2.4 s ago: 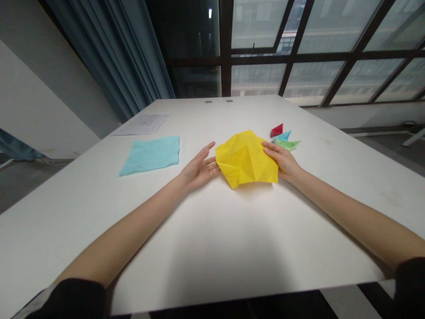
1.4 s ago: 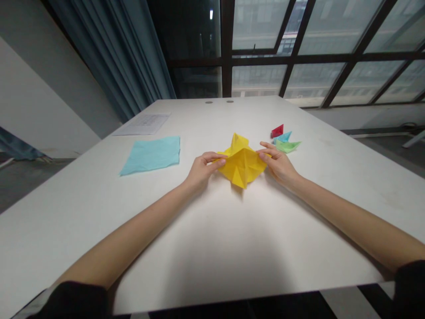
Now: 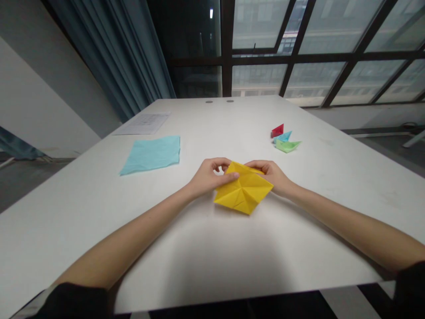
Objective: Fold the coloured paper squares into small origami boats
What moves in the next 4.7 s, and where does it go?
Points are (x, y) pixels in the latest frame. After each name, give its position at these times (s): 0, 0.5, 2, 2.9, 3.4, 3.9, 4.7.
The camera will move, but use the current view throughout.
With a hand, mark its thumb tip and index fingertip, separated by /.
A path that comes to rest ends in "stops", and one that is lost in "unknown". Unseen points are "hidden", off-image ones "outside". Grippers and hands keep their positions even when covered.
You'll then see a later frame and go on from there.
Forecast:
yellow origami paper: (243, 188) (235, 169) (240, 178) (238, 178) (239, 178) (237, 176) (237, 168)
left hand: (240, 175)/(237, 172) (228, 159)/(223, 159) (226, 179)/(225, 172) (226, 179)/(226, 172) (226, 184)/(232, 183) (225, 174)/(223, 174) (237, 170)/(227, 162)
right hand: (245, 176)/(240, 171) (251, 167)/(241, 159) (249, 177)/(248, 169) (249, 183)/(245, 180) (249, 183)/(239, 176) (249, 191)/(241, 190) (243, 181)/(238, 176)

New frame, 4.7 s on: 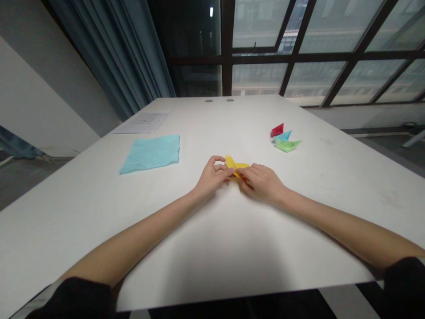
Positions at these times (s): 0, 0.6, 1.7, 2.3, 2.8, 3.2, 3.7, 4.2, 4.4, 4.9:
yellow origami paper: (235, 167) (237, 168) (234, 179) (236, 182) (235, 181) (237, 172) (240, 166) (237, 171) stops
left hand: (235, 169)/(226, 161) (222, 171)/(219, 162) (222, 177)/(222, 169) (226, 182)/(230, 182) (228, 180)/(229, 177) (234, 179)/(232, 174) (238, 173)/(243, 172) (230, 172)/(228, 167) (233, 172)/(231, 172) (227, 175)/(235, 164)
right hand: (242, 180)/(237, 175) (247, 170)/(249, 163) (244, 184)/(240, 179) (244, 184)/(236, 181) (242, 193)/(238, 191) (243, 186)/(237, 185) (243, 172)/(246, 165) (245, 176)/(241, 170) (246, 177)/(237, 175) (248, 170)/(240, 168)

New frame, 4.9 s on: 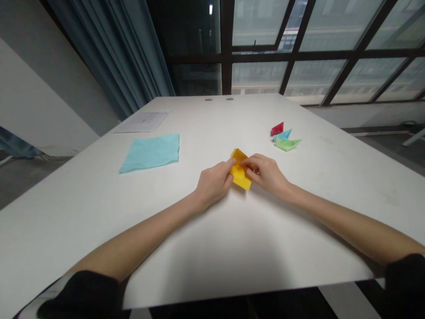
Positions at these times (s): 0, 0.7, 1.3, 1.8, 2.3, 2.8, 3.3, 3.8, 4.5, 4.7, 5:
yellow origami paper: (240, 170) (238, 168) (239, 169) (238, 177) (239, 180) (242, 183) (242, 184) (241, 184) (240, 171) (240, 179) (242, 183)
left hand: (227, 174)/(235, 163) (228, 171)/(235, 161) (229, 163)/(233, 165) (233, 183)/(236, 178) (238, 193)/(238, 183) (232, 178)/(238, 171) (229, 182)/(238, 181) (228, 181)/(235, 179) (231, 173)/(229, 168) (231, 180)/(231, 177) (232, 182)/(236, 181)
right hand: (249, 169)/(240, 167) (250, 169)/(240, 166) (249, 160)/(246, 163) (248, 177)/(240, 176) (245, 191)/(242, 180) (248, 174)/(242, 169) (247, 177)/(241, 176) (249, 177)/(241, 177) (251, 170)/(249, 167) (251, 176)/(249, 174) (251, 178)/(247, 177)

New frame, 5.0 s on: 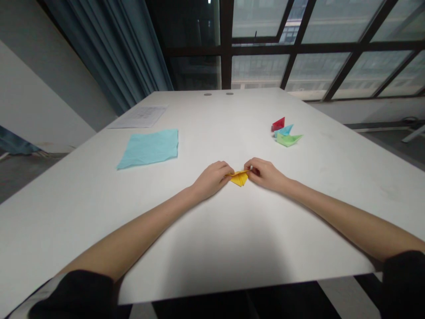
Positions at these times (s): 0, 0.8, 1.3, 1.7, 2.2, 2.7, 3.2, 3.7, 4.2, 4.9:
yellow origami paper: (240, 178) (237, 178) (239, 174) (238, 165) (235, 165) (239, 166) (238, 170) (238, 174) (239, 179) (242, 167)
left hand: (230, 177)/(234, 176) (232, 177)/(231, 173) (235, 174)/(234, 172) (241, 173)/(238, 169) (239, 164)/(234, 163) (229, 166)/(234, 161) (227, 174)/(235, 166) (237, 169)/(237, 167) (238, 168)/(240, 168) (229, 167)/(228, 156)
right hand: (250, 173)/(245, 173) (244, 179)/(241, 177) (244, 174)/(243, 170) (243, 166)/(243, 162) (237, 171)/(236, 160) (249, 164)/(241, 160) (245, 172)/(241, 166) (241, 171)/(238, 164) (247, 171)/(244, 171) (251, 164)/(248, 165)

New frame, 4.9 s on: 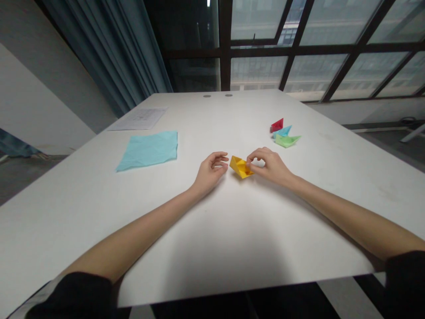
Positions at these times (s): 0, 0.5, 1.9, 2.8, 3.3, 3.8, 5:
yellow origami paper: (242, 167) (245, 174) (286, 152) (291, 151) stops
light blue paper square: (150, 151) (150, 151) (150, 151) (150, 151) (126, 142) (202, 166) (231, 166)
left hand: (229, 167)/(227, 156) (235, 174)/(237, 171) (223, 179)/(221, 167) (217, 178)/(216, 162) outside (101, 179)/(158, 148) (188, 166)/(193, 153)
right hand: (250, 164)/(247, 166) (250, 171)/(247, 172) (288, 153)/(287, 151) (238, 184)/(231, 159) unknown

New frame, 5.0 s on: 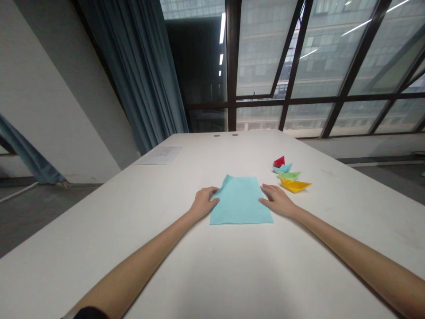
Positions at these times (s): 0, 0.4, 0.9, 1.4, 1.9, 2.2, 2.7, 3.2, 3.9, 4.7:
light blue paper square: (240, 199) (241, 200) (241, 209) (240, 210) (240, 210) (241, 210) (240, 207) (246, 217) (239, 202) (240, 200)
left hand: (218, 199)/(220, 191) (216, 199)/(220, 197) (222, 198)/(226, 197) (238, 218)/(235, 201) (235, 221)/(231, 201) (231, 229)/(231, 203) (219, 190)/(221, 185) (227, 225)/(225, 203) (219, 204)/(217, 197) (222, 198)/(220, 198)
right hand: (259, 199)/(259, 188) (261, 198)/(257, 193) (261, 196)/(251, 196) (249, 220)/(244, 201) (251, 226)/(245, 202) (254, 225)/(247, 210) (255, 195)/(254, 198) (261, 204)/(251, 198) (255, 208)/(251, 204) (257, 202)/(258, 183)

